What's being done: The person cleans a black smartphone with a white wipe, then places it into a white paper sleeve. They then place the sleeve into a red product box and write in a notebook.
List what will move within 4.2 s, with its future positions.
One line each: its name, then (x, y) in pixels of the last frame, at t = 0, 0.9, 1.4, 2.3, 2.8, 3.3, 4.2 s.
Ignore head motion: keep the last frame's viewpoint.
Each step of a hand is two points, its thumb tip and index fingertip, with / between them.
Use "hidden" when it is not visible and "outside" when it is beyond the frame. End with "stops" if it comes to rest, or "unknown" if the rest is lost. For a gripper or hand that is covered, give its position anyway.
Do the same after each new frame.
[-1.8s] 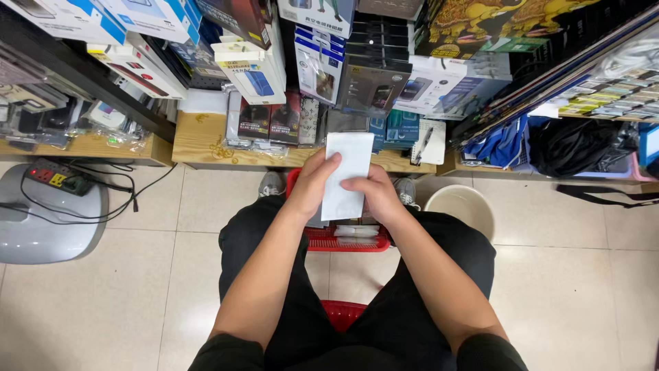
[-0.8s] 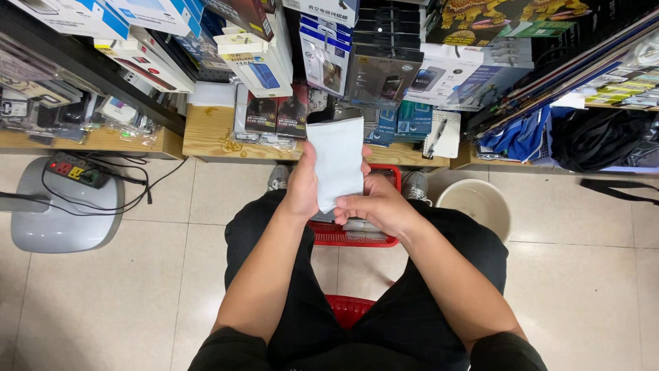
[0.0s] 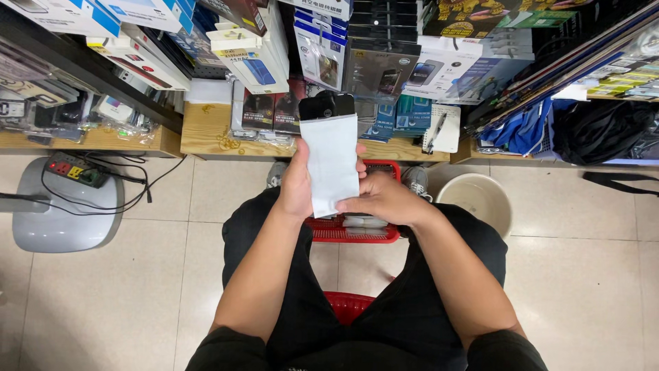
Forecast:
white paper sleeve: (332, 165) (384, 221) (386, 220) (388, 222) (364, 249) (360, 135) (339, 135)
black phone-shaped glass screen protector: (327, 106) (411, 170) (414, 163) (486, 127) (381, 189) (358, 186) (353, 187)
left hand: (302, 138)/(358, 143) (361, 180)/(417, 214) (364, 176)/(420, 214) (374, 189)/(422, 209) (353, 164)/(409, 189) (330, 152)/(385, 167) (319, 152)/(387, 165)
right hand: (339, 207)/(336, 207) (444, 204)/(397, 124) (447, 194)/(407, 118) (546, 113)/(526, 75) (421, 167)/(388, 129) (417, 121)/(418, 116) (405, 124)/(401, 132)

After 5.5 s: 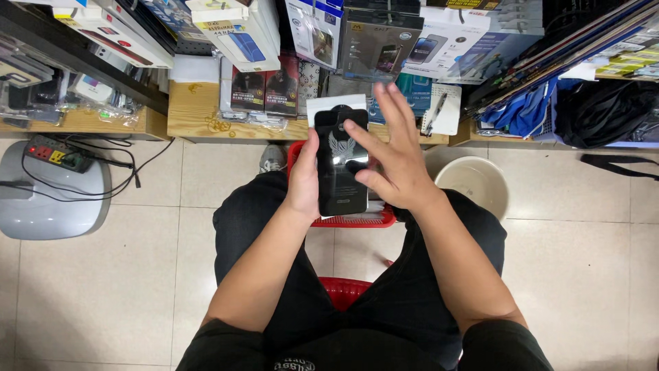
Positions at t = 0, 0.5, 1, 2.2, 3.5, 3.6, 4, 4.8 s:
white paper sleeve: (329, 104) (274, 81) (343, 109) (333, 109) (324, 111) (320, 106) (278, 85) (309, 99)
black phone-shaped glass screen protector: (342, 161) (300, 139) (346, 164) (342, 164) (342, 167) (336, 159) (307, 139) (329, 155)
left hand: (314, 131)/(351, 126) (261, 108)/(324, 104) (323, 131)/(358, 128) (321, 132)/(366, 131) (317, 125)/(355, 127) (310, 125)/(351, 124) (269, 108)/(321, 104) (303, 122)/(349, 115)
right hand: (357, 177)/(343, 124) (331, 242)/(307, 197) (345, 177)/(346, 123) (359, 166)/(361, 117) (328, 207)/(320, 153) (323, 215)/(312, 162) (310, 242)/(290, 204) (349, 182)/(335, 139)

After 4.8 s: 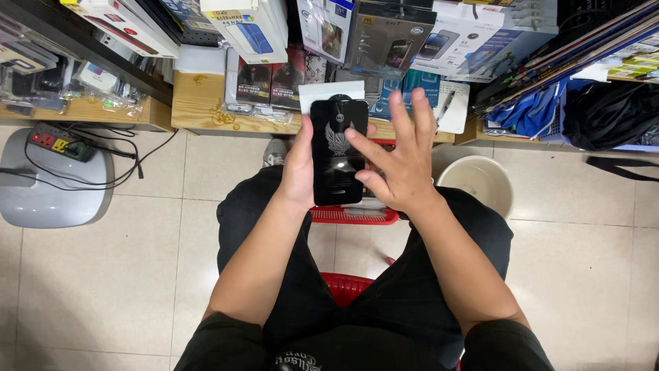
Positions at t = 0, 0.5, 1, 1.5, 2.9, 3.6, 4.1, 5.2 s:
white paper sleeve: (319, 93) (345, 108) (343, 107) (361, 128) (344, 141) (354, 184) (352, 175) (349, 172)
black phone-shaped glass screen protector: (338, 150) (350, 159) (352, 164) (367, 130) (419, 123) stops
left hand: (312, 116)/(359, 110) (329, 131)/(353, 124) (328, 130)/(361, 119) (359, 142)/(369, 113) (388, 180)/(346, 109) (398, 185)/(360, 149) (395, 177)/(361, 142) (395, 181)/(360, 140)
right hand: (357, 178)/(344, 134) (341, 190)/(333, 139) (370, 163)/(371, 107) (361, 156)/(390, 98) (498, 119)/(475, 75) (508, 105)/(473, 76) (513, 107)/(480, 79) (501, 102)/(470, 75)

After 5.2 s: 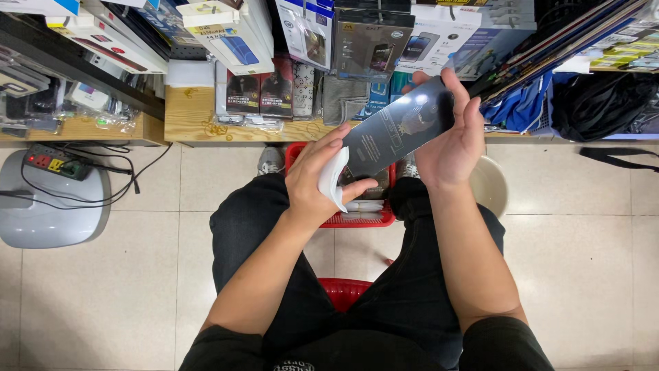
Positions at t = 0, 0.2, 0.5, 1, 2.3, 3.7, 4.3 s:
white paper sleeve: (333, 177) (333, 177) (336, 173) (339, 173) (344, 168) (334, 162) (346, 160)
left hand: (380, 184)/(340, 145) (379, 184)/(339, 145) (379, 180)/(344, 141) (379, 179)/(346, 140) (380, 169)/(352, 134) (374, 176)/(342, 129) (378, 176)/(354, 129)
right hand: (475, 100)/(444, 76) (470, 98)/(439, 74) (475, 103)/(447, 72) (478, 108)/(450, 78) (483, 111)/(458, 84) (462, 108)/(438, 77) (468, 102)/(440, 87)

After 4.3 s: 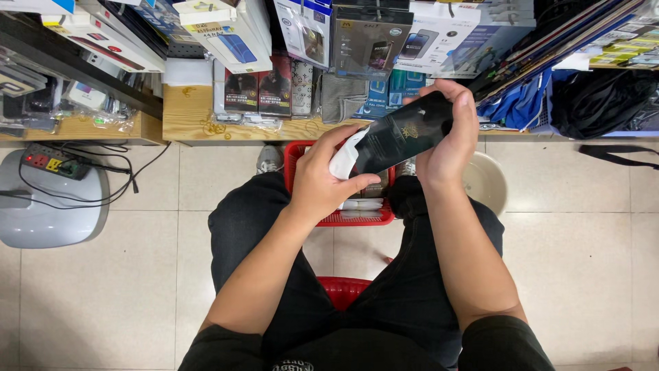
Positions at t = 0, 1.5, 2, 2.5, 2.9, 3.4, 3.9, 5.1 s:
white paper sleeve: (345, 158) (360, 164) stops
black phone-shaped glass screen protector: (402, 133) (397, 142) (393, 143) (393, 145) (392, 147) stops
left hand: (378, 174)/(353, 127) (385, 185)/(368, 132) (385, 185)/(370, 132) (382, 183)/(370, 132) (382, 184)/(373, 137) stops
right hand: (468, 99)/(439, 84) (430, 101)/(418, 86) (413, 106)/(401, 91) (406, 119)/(397, 92) (411, 127)/(398, 89) (413, 127)/(398, 86) (409, 116)/(395, 89) (403, 117)/(391, 91)

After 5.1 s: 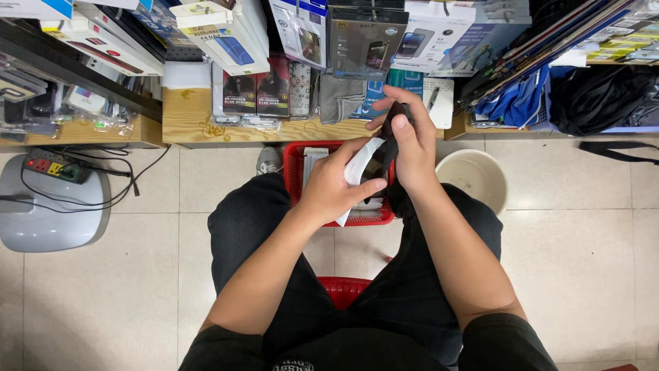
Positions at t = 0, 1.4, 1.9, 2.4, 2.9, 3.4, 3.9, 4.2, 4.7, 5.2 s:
white paper sleeve: (357, 166) (358, 166) (353, 165) (350, 171) (353, 182) (333, 161) (344, 170) (353, 174) (355, 181) (357, 168)
black phone-shaped glass screen protector: (385, 149) (386, 150) (385, 162) (378, 155) (399, 166) (398, 152) (419, 158) (422, 163) (418, 140) (427, 142)
left hand: (383, 184)/(371, 140) (385, 182)/(372, 138) (375, 171)/(369, 140) (372, 177)/(373, 165) (365, 172)/(378, 176) (338, 144)/(342, 138) (352, 146)/(349, 141) (366, 151)/(357, 157) (350, 149)/(355, 148) (362, 159)/(364, 157)
right hand: (399, 115)/(387, 89) (397, 116)/(385, 91) (402, 125)/(389, 94) (420, 126)/(387, 89) (465, 121)/(395, 98) (432, 109)/(398, 92) (487, 112)/(411, 97) (500, 125)/(417, 106) (481, 89)/(425, 80) (497, 95)/(437, 80)

